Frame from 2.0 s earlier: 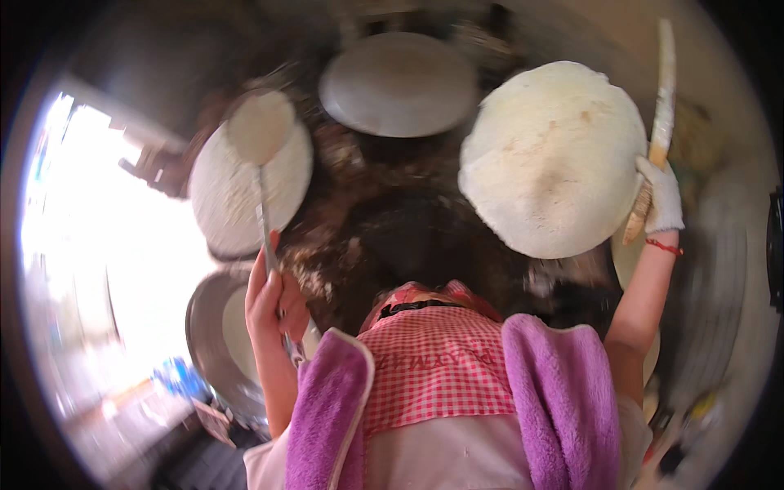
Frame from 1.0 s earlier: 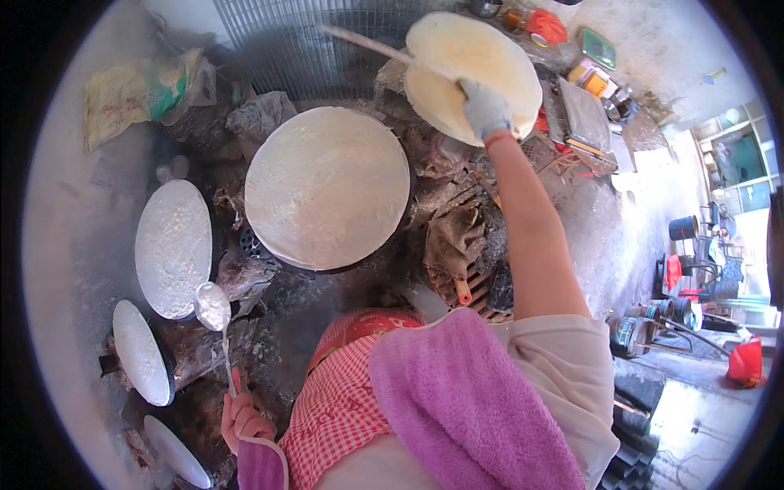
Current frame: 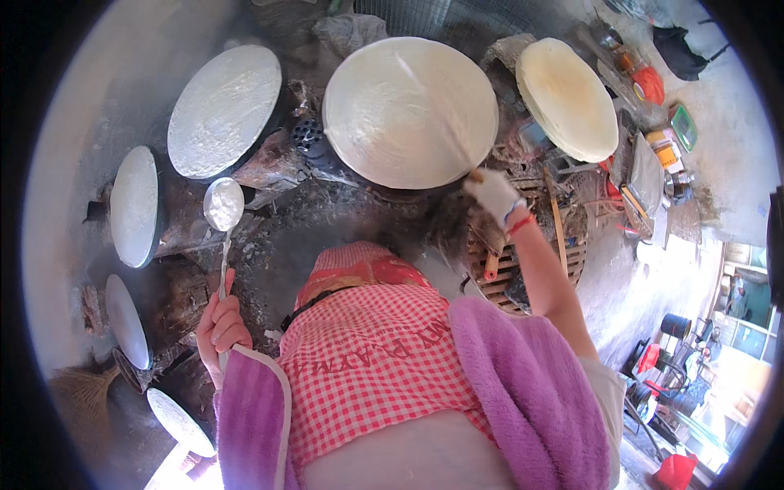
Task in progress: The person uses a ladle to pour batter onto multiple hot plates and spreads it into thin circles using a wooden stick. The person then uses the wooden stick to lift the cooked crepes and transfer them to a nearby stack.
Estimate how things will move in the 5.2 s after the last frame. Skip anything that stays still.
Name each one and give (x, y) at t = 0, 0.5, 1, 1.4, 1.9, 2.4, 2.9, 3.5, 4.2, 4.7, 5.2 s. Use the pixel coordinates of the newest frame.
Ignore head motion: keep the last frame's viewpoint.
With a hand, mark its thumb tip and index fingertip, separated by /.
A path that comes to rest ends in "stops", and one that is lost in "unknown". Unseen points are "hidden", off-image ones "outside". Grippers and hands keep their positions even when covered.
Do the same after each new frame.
metal ladle: (227, 245) (199, 369) (255, 481) (263, 474) (263, 468) (303, 481) (335, 479) (332, 443) outside outside outside
long wooden spreading stick: (443, 122) (300, 168) (182, 311) (152, 298) (145, 338) (241, 444) (295, 456) (285, 443) (262, 481) outside (237, 478)
left hand: (213, 294)/(235, 269) (208, 402)/(201, 376) outside/(262, 479) (279, 483)/(270, 472) (273, 477)/(262, 468) (315, 482)/(308, 476) (342, 481)/(339, 473) (335, 440)/(340, 436) outside outside outside
right hand: (468, 191)/(468, 180) (327, 221)/(322, 217) (216, 330)/(218, 329) (179, 319)/(181, 316) (168, 344)/(161, 338) (221, 434)/(228, 428) (275, 452)/(282, 445) (276, 434)/(276, 432) (249, 457)/(252, 470) (243, 476)/(254, 475) (228, 453)/(224, 457)

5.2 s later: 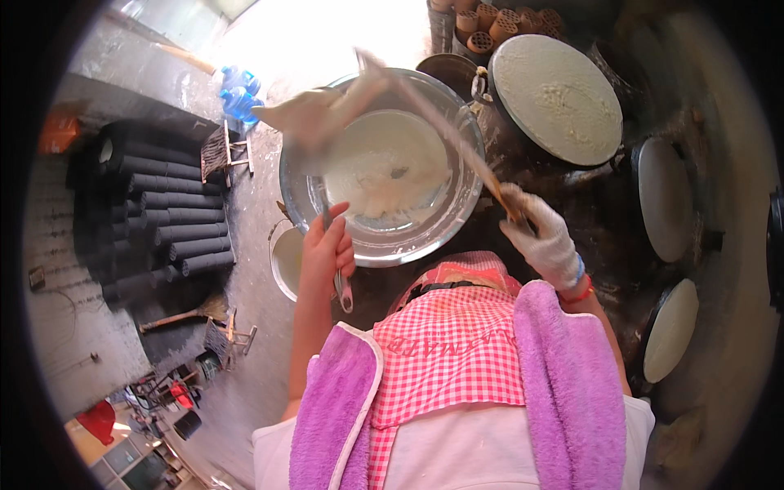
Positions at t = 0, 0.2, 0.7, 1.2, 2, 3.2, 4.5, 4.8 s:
metal ladle: (321, 186) (362, 182) (636, 166) (684, 216) (631, 146) (636, 145) (630, 114) (632, 119)
long wooden spreading stick: (451, 137) (492, 109) (657, 261) (676, 262) (674, 241) (677, 200) (660, 181) (661, 180)
left hand: (335, 217)/(350, 206) (356, 199)/(373, 198) (624, 172)/(631, 185) (682, 216)/(678, 227) (622, 160)/(619, 157) (629, 185)/(626, 174) (628, 151)/(623, 142) (626, 150)/(618, 139)
right hand: (508, 230)/(507, 196) (520, 220)/(531, 186) (634, 295)/(632, 290) (650, 297)/(648, 289) (660, 259)/(658, 257) (672, 229)/(666, 224) stops

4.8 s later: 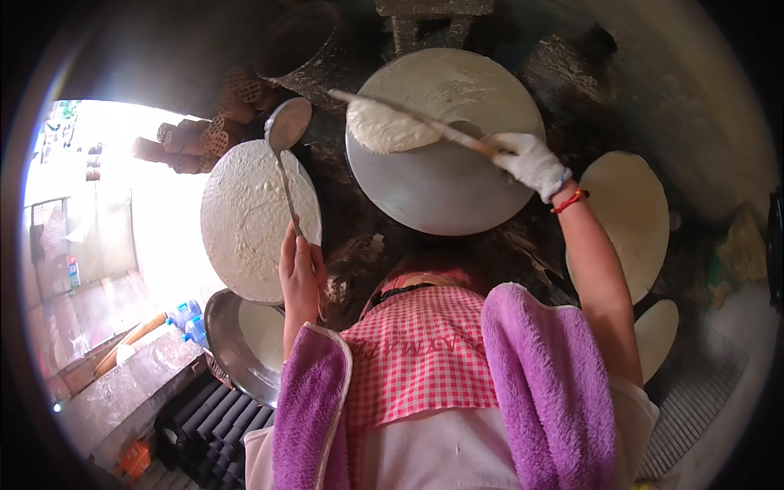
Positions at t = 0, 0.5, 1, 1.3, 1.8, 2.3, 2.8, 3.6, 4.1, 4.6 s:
metal ladle: (284, 181) (333, 204) (399, 251) (253, 267) (234, 298) (285, 286) (352, 260) (437, 256) (381, 198) (328, 302)
long wooden spreading stick: (423, 120) (428, 158) (521, 225) (367, 196) (504, 195) (514, 161) (478, 170) (462, 217) (422, 224) (473, 238)
left hand: (303, 239)/(300, 218) (344, 264)/(328, 237) (392, 289)/(394, 257) (270, 316)/(283, 289) (254, 327)/(263, 307) (299, 326)/(312, 304) (358, 301)/(363, 276) (443, 262)/(448, 259) (349, 238)/(391, 216) (298, 332)/(340, 311)
right hand: (498, 158)/(488, 145) (491, 189)/(481, 178) (477, 258)/(482, 250) (371, 225)/(373, 228) (512, 233)/(505, 242) (514, 208)/(513, 214) (490, 226)/(488, 209) (475, 247)/(467, 233) (462, 264)/(462, 243) (485, 270)/(483, 251)

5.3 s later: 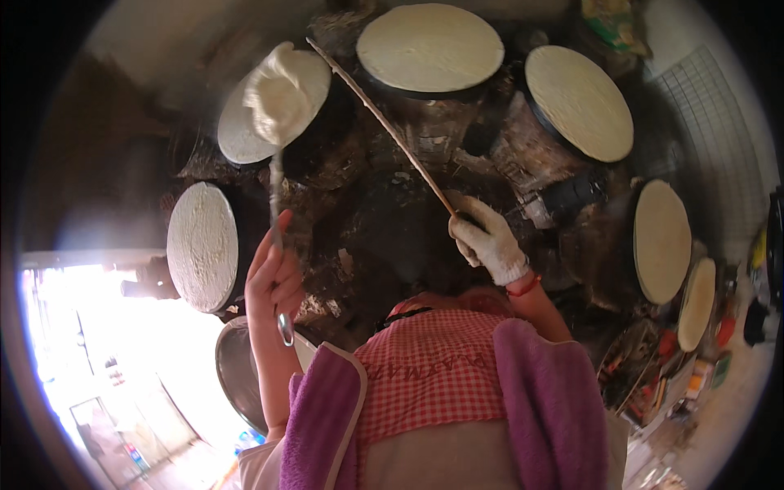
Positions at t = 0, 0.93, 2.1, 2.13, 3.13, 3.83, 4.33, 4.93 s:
metal ladle: (277, 184) (588, 166) (618, 181) (619, 184) (685, 256) (653, 196) (574, 167) (577, 178)
long wooden spreading stick: (394, 135) (654, 251) (725, 257) (729, 263) (686, 359) (670, 272) (673, 283) (667, 257)
thin round crepe: (662, 241) (662, 241) (694, 240) (698, 240) (696, 309) stops
left hand: (274, 246)/(289, 213) (573, 166)/(583, 177) (602, 173)/(613, 191) (603, 179)/(614, 197) (683, 257)/(677, 261) (652, 211)/(649, 207) (559, 208)/(558, 193) (564, 224)/(562, 206)
right hand: (460, 223)/(451, 203) (638, 307)/(644, 297) (718, 261)/(721, 254) (724, 262)/(727, 257) (685, 358)/(690, 356) (651, 294)/(655, 290) (655, 303)/(656, 300) (655, 287)/(653, 281)

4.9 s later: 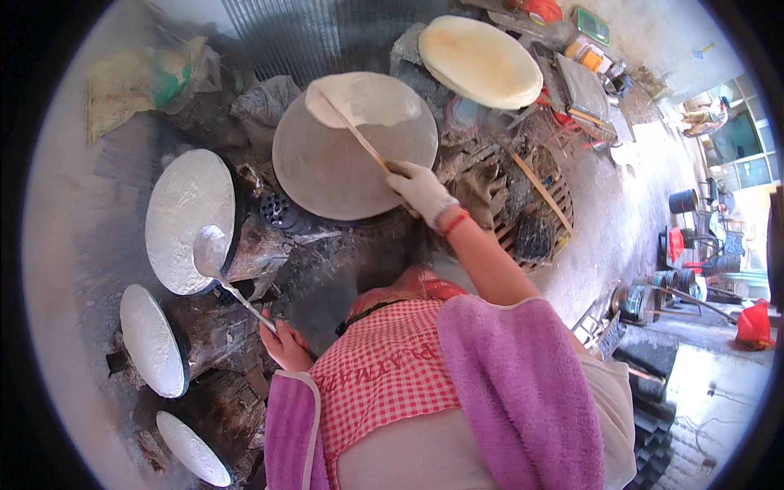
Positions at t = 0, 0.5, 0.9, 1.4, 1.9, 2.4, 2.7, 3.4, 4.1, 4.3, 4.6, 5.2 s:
metal ladle: (238, 294) (241, 309) (225, 305) (218, 299) (239, 238) (280, 239) (324, 239) (198, 349) (211, 324) (228, 318) (258, 297) (258, 232)
long wooden spreading stick: (365, 143) (402, 128) (408, 127) (371, 93) (345, 151) (359, 185) (423, 221) (349, 214) (430, 170) (399, 182) (410, 122) (424, 150)
left hand: (278, 322)/(265, 311) (294, 327)/(275, 317) (282, 323)/(264, 312) (271, 323)/(254, 314) (267, 284)/(255, 272) (300, 289)/(281, 271) (322, 296)/(311, 270) (213, 367)/(218, 352) (229, 346)/(235, 328) (245, 338)/(250, 318) (275, 325)/(283, 304) (283, 278)/(286, 260)
right hand: (396, 179)/(394, 169) (431, 155)/(422, 147) (429, 147)/(424, 137) (427, 115)/(413, 101) (412, 156)/(396, 144) (417, 199)/(404, 190) (437, 282)/(440, 266) (363, 259)/(363, 265) (455, 210)/(460, 212) (437, 209)/(445, 209) (432, 143)/(437, 157) (438, 181)/(436, 171)

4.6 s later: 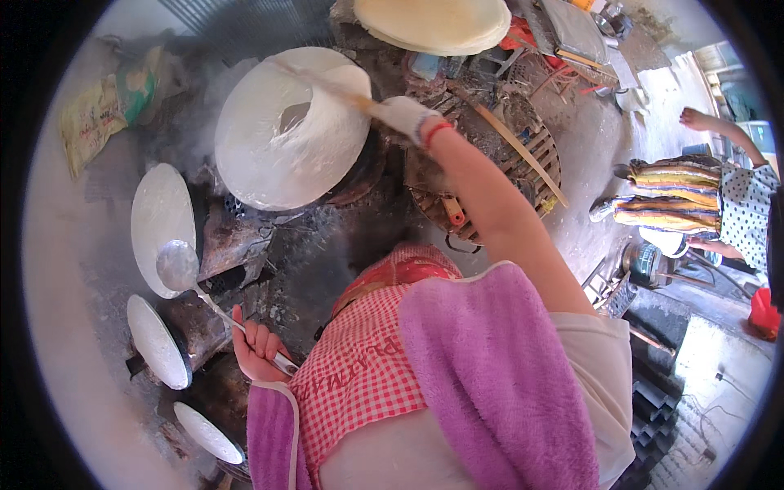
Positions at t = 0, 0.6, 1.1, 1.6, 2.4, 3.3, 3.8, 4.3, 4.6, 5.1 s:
metal ladle: (212, 304) (197, 248) (244, 238) (228, 244) (212, 406) (216, 444) stops
long wooden spreading stick: (339, 92) (353, 121) (357, 171) (321, 141) (182, 272) (162, 397) (125, 305) (126, 319) (117, 305) (104, 307)
thin round crepe: (158, 342) (158, 342) (158, 342) (158, 342) (158, 342) (158, 342) (158, 342) (157, 341) (149, 348) (134, 368)
left hand: (231, 327)/(235, 305) (224, 285)/(227, 267) (252, 244)/(262, 236) (229, 268)/(249, 242) (228, 419)/(223, 407) (234, 463)/(225, 448) (229, 465)/(223, 448) (223, 462)/(218, 446) (221, 462)/(216, 445) (227, 465)/(218, 447)
right hand: (366, 110)/(380, 122) (372, 152)/(375, 139) (362, 203)/(365, 188) (362, 177)/(362, 164) (235, 297)/(239, 288) (182, 393)/(185, 390) (136, 296)/(134, 295) (135, 297)/(131, 297) (128, 303)/(125, 303) (111, 316)/(109, 310)

